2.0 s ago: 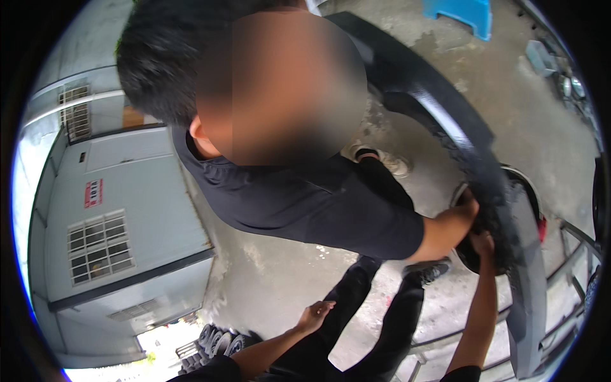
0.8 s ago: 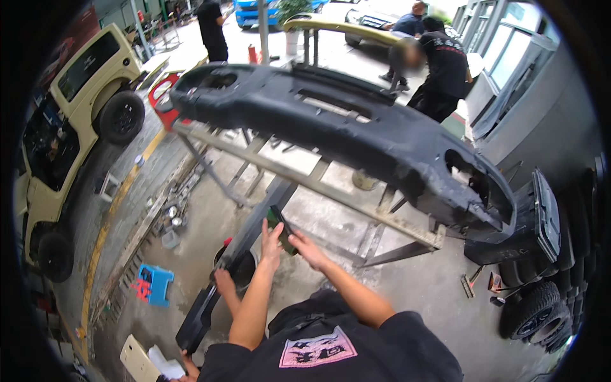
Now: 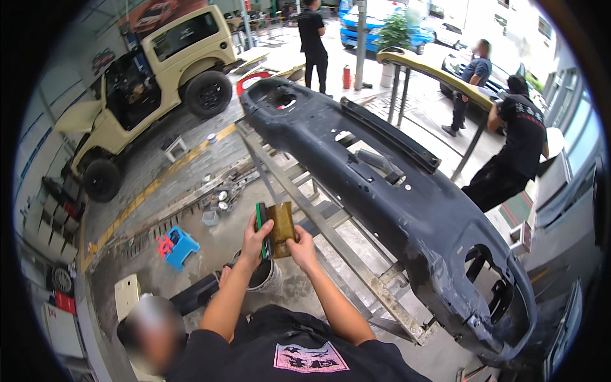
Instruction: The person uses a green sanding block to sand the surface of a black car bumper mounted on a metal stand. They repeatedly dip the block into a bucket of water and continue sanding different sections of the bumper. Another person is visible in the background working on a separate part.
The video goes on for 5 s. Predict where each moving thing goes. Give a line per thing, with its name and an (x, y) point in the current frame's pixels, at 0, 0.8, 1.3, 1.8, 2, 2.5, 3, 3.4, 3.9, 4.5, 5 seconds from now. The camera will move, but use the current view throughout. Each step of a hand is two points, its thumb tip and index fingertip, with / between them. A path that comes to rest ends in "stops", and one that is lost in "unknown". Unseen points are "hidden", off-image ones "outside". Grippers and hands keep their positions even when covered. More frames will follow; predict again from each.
green sanding block: (262, 230) (323, 111) (309, 111) stops
sandpaper sheet with yellow-brown backing: (281, 229) (318, 206) (340, 159) (346, 154) (354, 157) (382, 165) (373, 159) (346, 120) (355, 124) (357, 119) (353, 117)
left hand: (270, 220)/(268, 211) (327, 121)/(324, 98) (323, 153)/(339, 140) (347, 144)/(352, 136) (351, 150)/(358, 140) (376, 160)/(383, 150) (370, 167)/(378, 152) (345, 122)/(352, 114) (353, 125)/(362, 118) (355, 120)/(364, 113) (350, 119)/(365, 110)
right hand: (287, 239)/(284, 230) (315, 217)/(323, 208) (337, 165)/(350, 160) (350, 162)/(357, 139) (391, 147)/(377, 149) (392, 166)/(398, 167) (382, 162)/(388, 147) (425, 166)/(439, 164) (424, 172)/(435, 156) (428, 170)/(432, 157) (427, 170)/(433, 163)

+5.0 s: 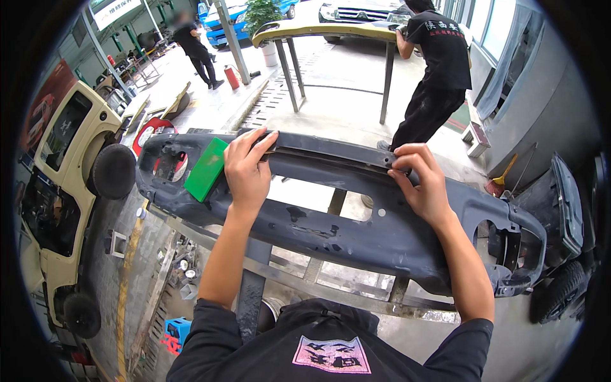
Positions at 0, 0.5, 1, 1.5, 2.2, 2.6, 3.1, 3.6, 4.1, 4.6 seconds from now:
sandpaper sheet with yellow-brown backing: (264, 150) (263, 150) (258, 151) (224, 141) (236, 158) (247, 158) (290, 155) (337, 160) (339, 171) (343, 169)
left hand: (262, 153)/(275, 133) (258, 156)/(274, 137) (255, 162)/(270, 139) (224, 154)/(223, 133) (238, 160)/(241, 143) (247, 163)/(252, 144) (286, 166)/(307, 148) (330, 175)/(360, 163) (323, 170)/(352, 161) (331, 170)/(357, 165)
right hand: (392, 173)/(399, 163) (390, 170)/(396, 151) (395, 174)/(390, 151) (395, 178)/(395, 156) (398, 176)/(392, 167) (398, 165)/(392, 152) (388, 167)/(384, 152) stops

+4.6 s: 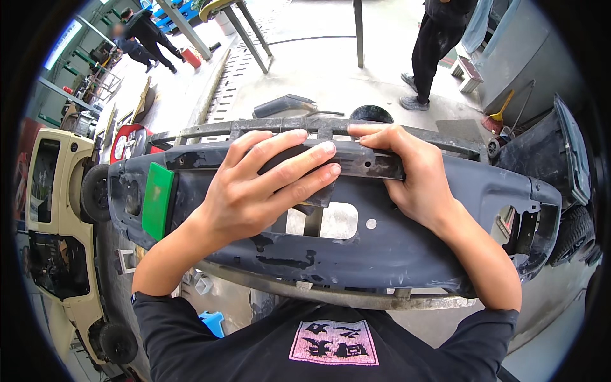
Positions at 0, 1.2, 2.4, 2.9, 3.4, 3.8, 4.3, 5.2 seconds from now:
sandpaper sheet with yellow-brown backing: (307, 177) (309, 180) (340, 168) (344, 173) (345, 185) (316, 159) (309, 169) (350, 159)
left hand: (291, 181)/(326, 168) (282, 169)/(332, 161) (306, 167)/(363, 156) (317, 172)/(370, 163) (321, 190)/(350, 159) (294, 176)/(317, 129) (299, 183)/(305, 135) (353, 191)/(376, 150)
right hand: (380, 160)/(365, 140) (377, 165)/(361, 135) (376, 163)/(362, 133) (375, 161)/(360, 134) (382, 172)/(351, 134) (364, 160)/(345, 127) (370, 153)/(339, 127) (370, 158)/(338, 123)

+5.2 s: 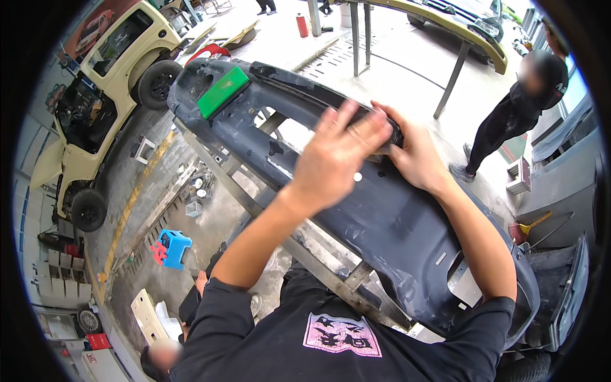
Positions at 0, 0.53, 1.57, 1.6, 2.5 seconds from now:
sandpaper sheet with yellow-brown backing: (368, 124) (359, 117) (360, 120) (377, 138) (334, 119)
left hand: (358, 150)/(388, 127) (363, 147)/(381, 117) (349, 141)/(375, 115) (357, 151)/(386, 127) (329, 123)/(354, 99)

